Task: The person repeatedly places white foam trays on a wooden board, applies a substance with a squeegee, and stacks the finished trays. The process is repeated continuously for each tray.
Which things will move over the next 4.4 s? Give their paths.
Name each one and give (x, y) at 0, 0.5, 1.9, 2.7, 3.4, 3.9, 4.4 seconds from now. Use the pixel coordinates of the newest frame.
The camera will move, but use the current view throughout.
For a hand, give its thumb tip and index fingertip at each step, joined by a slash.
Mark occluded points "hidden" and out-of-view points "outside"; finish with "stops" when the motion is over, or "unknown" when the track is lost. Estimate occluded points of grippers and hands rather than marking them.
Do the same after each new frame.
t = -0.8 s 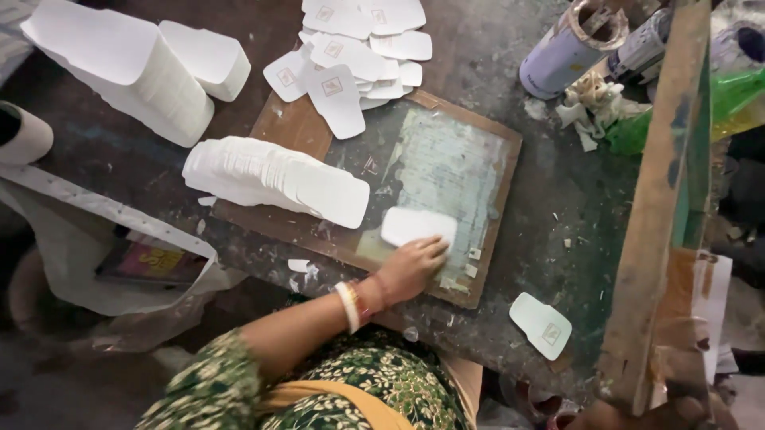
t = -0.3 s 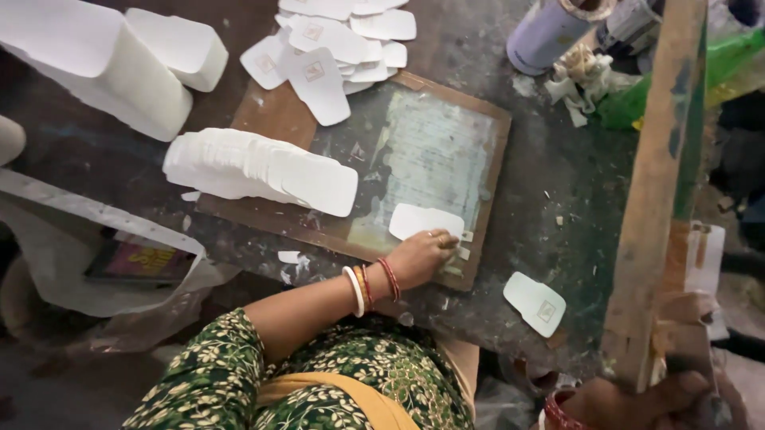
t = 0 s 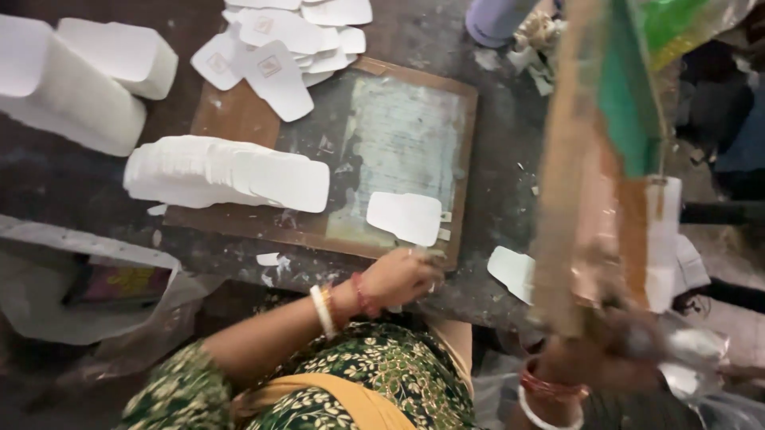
wooden printing screen with green mesh: (604, 161) (518, 217) (651, 234) (665, 238) (681, 239) (556, 192) (634, 194)
small ink-covered squeegee: (607, 287) (436, 208) (613, 331) (630, 332) (713, 338) (474, 274) (646, 305)
flat white foam tray: (290, 182) (290, 182) (290, 182) (358, 219) (408, 225) (389, 216) (409, 204)
left hand: (429, 282)/(437, 276) (382, 296)/(356, 280) (298, 187)/(302, 171) (374, 244)/(381, 228) (427, 258)/(442, 244) (405, 276)/(409, 280) (429, 241)/(441, 229)
right hand: (617, 311)/(633, 311) (437, 201)/(435, 191) (648, 378)/(665, 376) (661, 379)/(676, 374) (716, 382)/(739, 389) (494, 290)/(502, 285) (643, 349)/(660, 348)

